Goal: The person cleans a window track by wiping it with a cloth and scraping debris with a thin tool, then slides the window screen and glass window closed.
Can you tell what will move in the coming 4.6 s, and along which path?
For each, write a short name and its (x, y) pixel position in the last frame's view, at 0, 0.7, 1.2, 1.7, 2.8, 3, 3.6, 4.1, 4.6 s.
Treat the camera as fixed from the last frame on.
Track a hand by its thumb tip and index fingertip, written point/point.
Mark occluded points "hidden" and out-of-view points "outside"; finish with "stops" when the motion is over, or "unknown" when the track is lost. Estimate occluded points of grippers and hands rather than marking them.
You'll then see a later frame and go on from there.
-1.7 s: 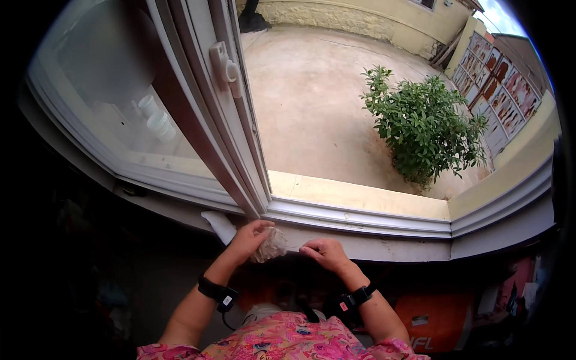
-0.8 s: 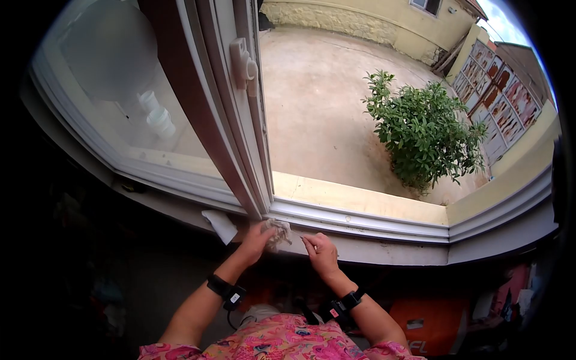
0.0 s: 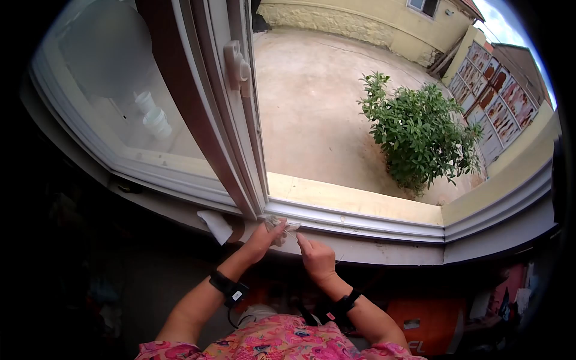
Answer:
crumpled dirty cloth: (279, 229) (287, 232) (282, 236) hidden (294, 219) (269, 212) (279, 214) (321, 224) (308, 223)
thin metal scraping tool: (307, 246) (315, 247) (311, 249) (321, 260) (328, 218) (303, 215) (312, 213) (354, 226) (340, 227)
left hand: (281, 225)/(287, 224) (285, 232)/(292, 229) (279, 233)/(286, 230) (283, 243)/(282, 235) (188, 252)/(190, 250) (186, 253)/(188, 251) (181, 261)/(184, 259) (181, 262)/(183, 258) (174, 265)/(176, 262)
right hand: (300, 244)/(301, 234) (299, 235)/(296, 230) (294, 249)/(294, 232) (295, 248)/(294, 240) (305, 219)/(303, 217) (279, 216)/(278, 215) (288, 217)/(288, 216) (331, 225)/(329, 223) (319, 225)/(318, 223)

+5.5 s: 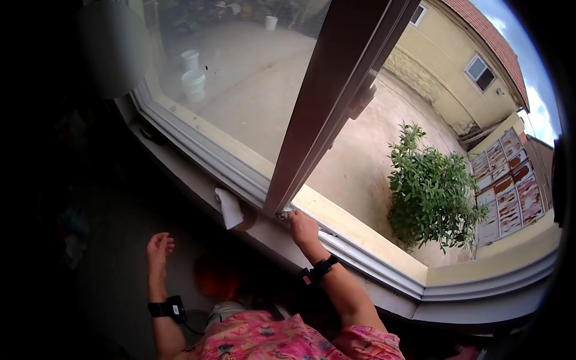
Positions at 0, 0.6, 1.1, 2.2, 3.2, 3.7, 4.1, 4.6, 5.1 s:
crumpled dirty cloth: (284, 215) (289, 220) (314, 235) (317, 238) (308, 232) (306, 231) (343, 255) (287, 214) (358, 263)
thin metal scraping tool: (312, 225) (319, 233) (342, 248) (342, 260) (331, 252) (332, 253) (362, 275) (305, 232) (382, 278)
left hand: (164, 236)/(167, 234) (162, 237)/(165, 235) (161, 240)/(164, 238) (199, 221)/(202, 219) (194, 217)/(197, 216) (194, 219)/(197, 218) (200, 216)/(203, 215) (200, 217)/(203, 217) (207, 215)/(209, 214)
right hand: (293, 221)/(292, 218) (297, 227)/(295, 225) (321, 243)/(321, 242) (321, 247)/(320, 246) (316, 242)/(314, 240) (312, 240)/(312, 239) (349, 264)/(348, 262) (292, 223)/(291, 222) (363, 267)/(361, 266)

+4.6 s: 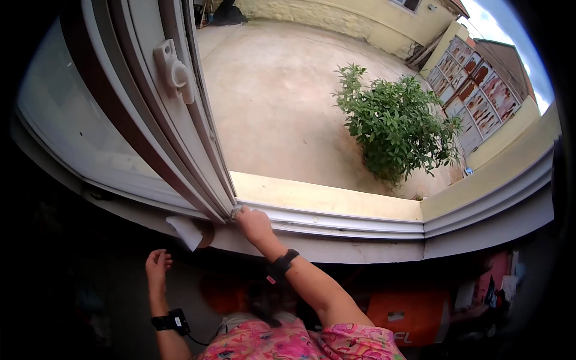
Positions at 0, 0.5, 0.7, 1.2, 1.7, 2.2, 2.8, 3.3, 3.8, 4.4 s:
crumpled dirty cloth: (237, 212) (333, 231) (271, 222) (339, 231) (404, 235) (424, 232) (411, 232) (398, 231) (419, 233) (423, 234)
thin metal scraping tool: (263, 222) (367, 238) (309, 227) (372, 237) (417, 260) (435, 244) (425, 246) (419, 245) (415, 248) (434, 251)
left hand: (162, 252)/(165, 250) (167, 247)/(169, 244) (166, 247)/(168, 245) (178, 240)/(181, 238) (239, 230)/(240, 226) (264, 207)/(268, 191) (262, 202)/(262, 186) stops
right hand: (246, 220)/(245, 219) (341, 233)/(338, 233) (282, 224)/(279, 224) (348, 233)/(347, 233) (409, 242)/(410, 239) (428, 234)/(427, 236) (418, 234)/(419, 235) (406, 235)/(405, 236) (408, 235)/(410, 235) (426, 236)/(426, 237)

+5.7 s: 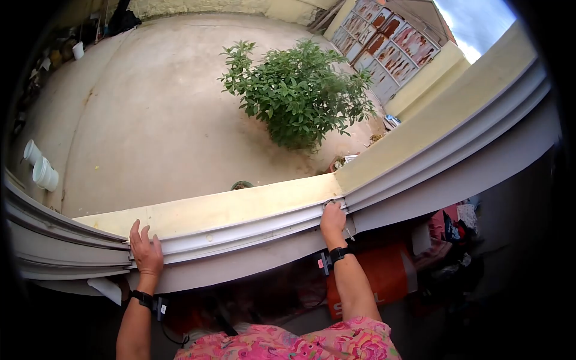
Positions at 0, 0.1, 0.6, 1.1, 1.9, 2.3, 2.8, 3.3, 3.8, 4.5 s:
crumpled dirty cloth: (331, 204) (312, 210) (333, 205) (242, 229) (345, 209) (316, 215) (345, 206) (298, 216) (338, 208) (340, 208)
thin metal scraping tool: (342, 225) (329, 234) (348, 225) (275, 245) (361, 221) (331, 234) (361, 227) (318, 239) (359, 226) (348, 218)
right hand: (330, 209)/(330, 211) (313, 217)/(314, 217) (332, 210)/(332, 211) (251, 236)/(251, 233) (348, 210)/(349, 211) (313, 223)/(314, 223) (348, 210)/(347, 209) (300, 222)/(302, 222) (343, 208)/(343, 211) (340, 214)/(340, 212)

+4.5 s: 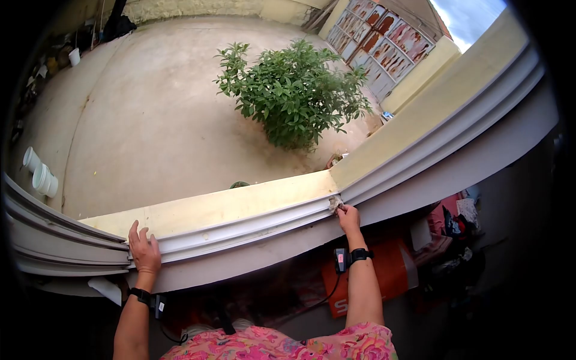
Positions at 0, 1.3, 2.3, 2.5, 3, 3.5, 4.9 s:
crumpled dirty cloth: (336, 203) (332, 199) (319, 206) (339, 196) (285, 216) (312, 205) (295, 222)
thin metal scraping tool: (345, 213) (346, 220) (342, 224) (353, 216) (309, 238) (331, 226) (319, 232)
right hand: (336, 210)/(336, 208) (332, 205)/(333, 207) (326, 211)/(325, 210) (341, 202)/(341, 203) (289, 224)/(289, 222) (313, 213)/(313, 213) (298, 230)/(297, 228)

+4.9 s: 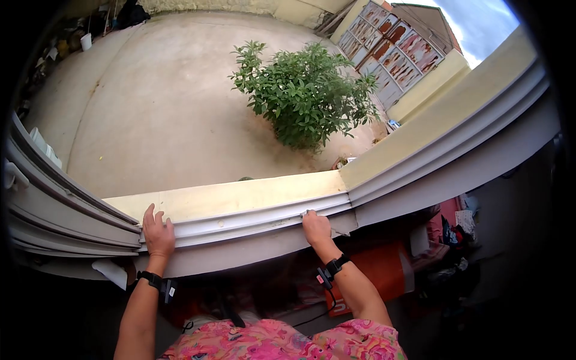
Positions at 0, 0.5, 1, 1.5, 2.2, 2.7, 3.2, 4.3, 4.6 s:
crumpled dirty cloth: (305, 215) (290, 220) (228, 230) (265, 226) (282, 222) (285, 223) (291, 224) (316, 221) (311, 216)
thin metal scraping tool: (328, 226) (323, 229) (263, 222) (295, 216) (308, 214) (314, 218) (339, 233) (336, 228) (336, 227)
right hand: (308, 223)/(307, 221) (300, 223)/(299, 223) (241, 230)/(238, 226) (278, 225)/(274, 221) (295, 220)/(291, 219) (295, 220)/(293, 217) (336, 227)/(338, 229) stops

